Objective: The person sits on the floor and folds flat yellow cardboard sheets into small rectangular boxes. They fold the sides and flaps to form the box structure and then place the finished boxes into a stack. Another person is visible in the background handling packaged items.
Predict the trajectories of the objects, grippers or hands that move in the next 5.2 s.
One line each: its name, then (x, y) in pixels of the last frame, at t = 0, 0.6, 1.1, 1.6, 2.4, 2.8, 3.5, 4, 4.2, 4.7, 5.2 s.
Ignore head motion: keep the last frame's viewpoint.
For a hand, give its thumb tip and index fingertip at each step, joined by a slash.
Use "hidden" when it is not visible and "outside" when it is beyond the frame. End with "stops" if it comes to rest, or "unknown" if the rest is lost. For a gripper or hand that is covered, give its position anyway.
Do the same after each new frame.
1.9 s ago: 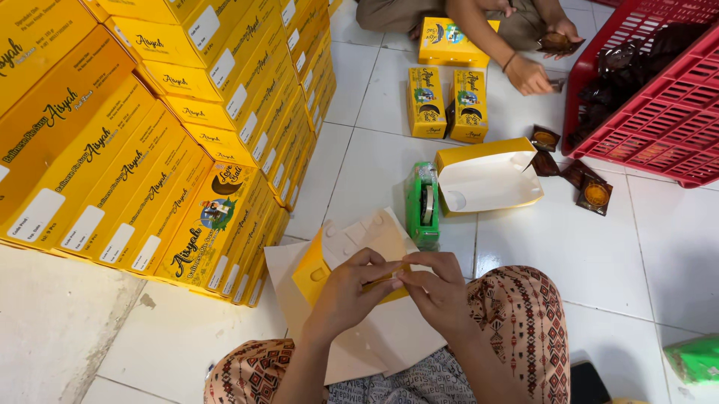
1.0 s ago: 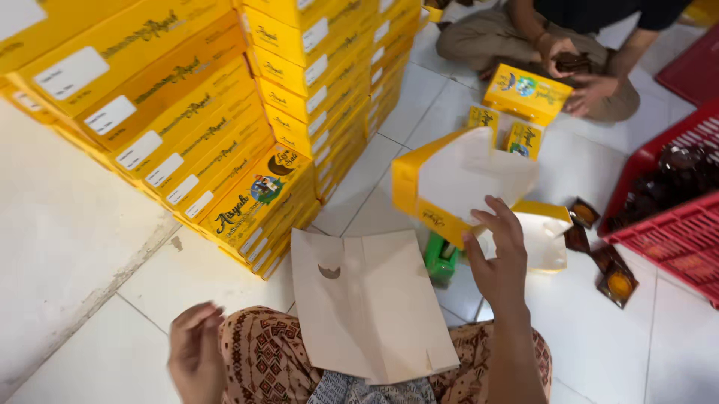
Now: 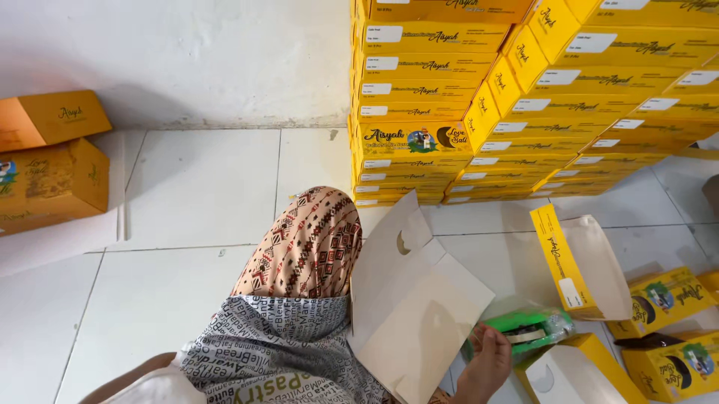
yellow cardboard sheet folded into a box: (416, 301) (405, 286) (384, 253) (397, 238) (425, 281) (431, 281) (485, 339) (462, 342) (455, 328) (444, 325) (446, 265)
right hand: (493, 338)/(491, 336) (485, 339)/(483, 339) (379, 336)/(393, 321) (371, 316)/(373, 315) (371, 332)/(373, 324) (432, 367)/(435, 341) outside/(471, 380) (442, 339)/(441, 334) (438, 339)/(433, 333) (439, 345)/(430, 336) (417, 333)/(428, 316)

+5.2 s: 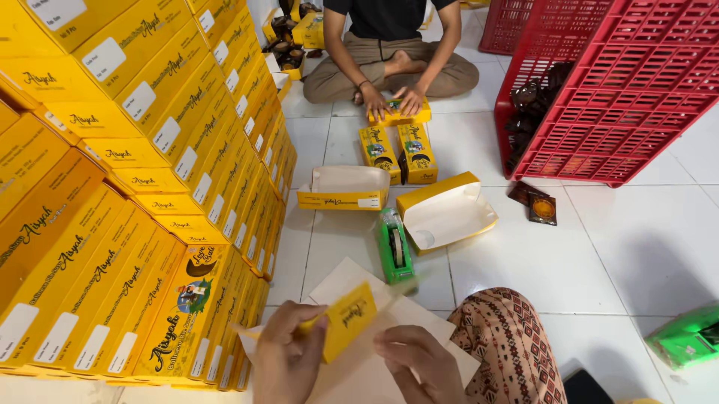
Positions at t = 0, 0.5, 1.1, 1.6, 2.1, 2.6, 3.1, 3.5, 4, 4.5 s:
yellow cardboard sheet folded into a box: (337, 320) (343, 222) (370, 277) (370, 303) (348, 296) (363, 300) (333, 315) (360, 323) (336, 328) (371, 273)
left hand: (325, 326)/(331, 319) (392, 322)/(378, 278) (410, 319)/(415, 297) (387, 308)/(395, 299) (378, 302)/(379, 287) (383, 309)/(371, 299) (367, 303)/(361, 286) (399, 318)/(401, 322) (391, 318)/(386, 300) (404, 351)/(412, 311)
right hand: (390, 353)/(376, 341) (401, 317)/(405, 297) (440, 292)/(434, 285) (405, 308)/(398, 302) (405, 325)/(383, 306) (395, 320)/(400, 305) (401, 322)/(391, 319) (419, 309)/(415, 301) (398, 333)/(388, 304) (416, 330)/(432, 266)

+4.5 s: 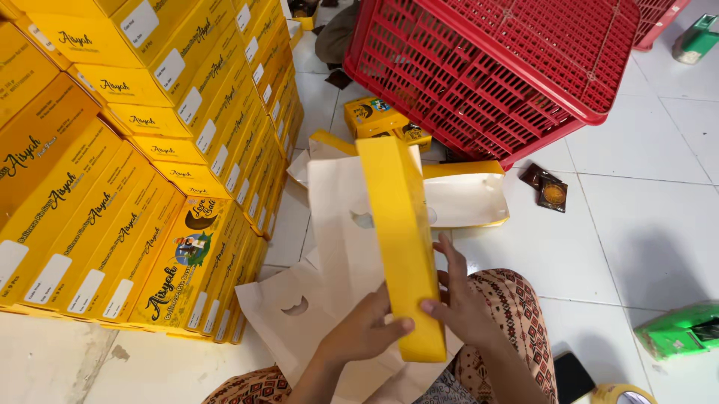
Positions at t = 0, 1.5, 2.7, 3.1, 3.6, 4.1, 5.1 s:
yellow cardboard sheet folded into a box: (382, 241) (388, 274) (416, 306) (422, 247) (403, 289) (391, 278) (409, 268)
left hand: (415, 324)/(422, 284) (384, 268)/(374, 261) (408, 300)/(402, 287) (415, 297)/(392, 267) (408, 291)/(382, 275) (389, 270)/(370, 280) (398, 300)/(414, 295)
right hand: (424, 303)/(443, 240) (426, 297)/(430, 287) (426, 327)/(441, 329) (409, 307)/(395, 287) (396, 324)/(391, 301) (424, 292)/(421, 289) (416, 299)/(409, 302)

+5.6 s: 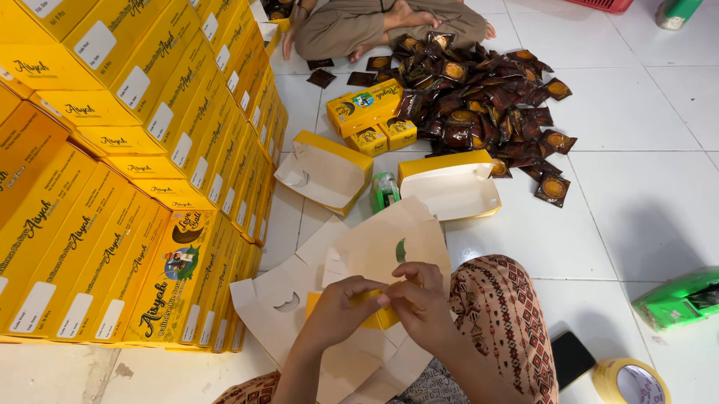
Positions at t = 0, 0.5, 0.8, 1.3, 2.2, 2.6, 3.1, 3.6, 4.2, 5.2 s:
yellow cardboard box: (324, 172) (324, 172) (324, 172) (324, 172) (324, 172) (324, 172) (324, 172) (324, 172) (324, 172) (388, 55)
yellow cardboard sheet folded into a box: (384, 258) (363, 232) (331, 285) (347, 316) (358, 242) (369, 262) (349, 290) (340, 298) (389, 196) (438, 101)
left hand: (382, 296)/(390, 301) (406, 295)/(405, 300) (389, 299)/(378, 261) (377, 290)/(397, 287) (364, 284)/(363, 263) (375, 309)/(384, 298) (384, 310)/(383, 289) (387, 312)/(398, 299) (374, 234)/(378, 213) (395, 100)/(378, 89)
right hand: (394, 299)/(384, 298) (415, 273)/(419, 266) (389, 312)/(382, 296) (406, 291)/(409, 273) (397, 291)/(399, 279) (420, 271)/(426, 245) (397, 304)/(387, 291) (397, 305)/(387, 300) (429, 211)/(436, 211) (480, 107)/(488, 102)

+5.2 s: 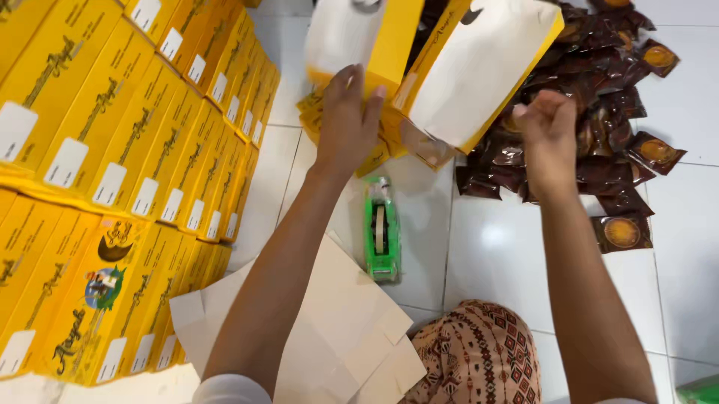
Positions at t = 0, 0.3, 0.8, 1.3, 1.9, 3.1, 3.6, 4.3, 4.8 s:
yellow cardboard box: (362, 39) (322, 79) (202, 197) (202, 197) (202, 197) (202, 197) hidden hidden hidden
yellow cardboard sheet with crescent cutout: (309, 325) (309, 325) (327, 315) (366, 320) (331, 337) (260, 274) (325, 302) (259, 293) (266, 312)
left hand: (382, 103)/(364, 77) (342, 343)/(349, 303) outside outside outside outside outside outside outside
right hand: (520, 120)/(536, 109) (333, 387)/(324, 344) outside outside outside outside outside outside outside

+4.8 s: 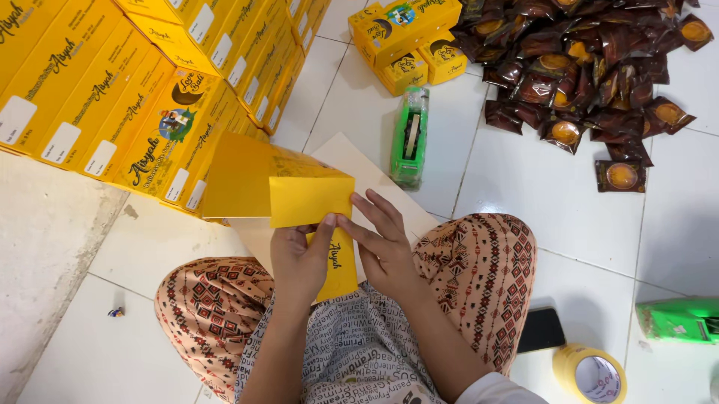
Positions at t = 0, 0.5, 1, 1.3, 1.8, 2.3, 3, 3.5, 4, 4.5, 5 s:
yellow cardboard sheet with crescent cutout: (292, 202) (336, 207) (337, 190) (333, 186) (318, 211) (338, 133) (314, 180) (343, 171) (296, 185) (333, 177) (343, 160)
left hand: (330, 220)/(323, 199) (376, 243)/(358, 209) (379, 237)/(378, 218) (375, 234)/(373, 223) (384, 240)/(375, 220) (353, 192)/(355, 175) (385, 228)/(391, 213) (368, 211)/(373, 219) (338, 195)/(348, 180) (359, 276)/(372, 263) (349, 218)/(354, 211)
right hand: (362, 238)/(340, 225) (355, 245)/(369, 230) (398, 227)/(389, 219) (395, 230)/(389, 224) (390, 235)/(382, 225) (369, 231)/(400, 195) (407, 189)/(403, 192) (402, 187)/(398, 185) (362, 223)/(344, 194) (383, 221)/(405, 176) (371, 216)/(375, 197)

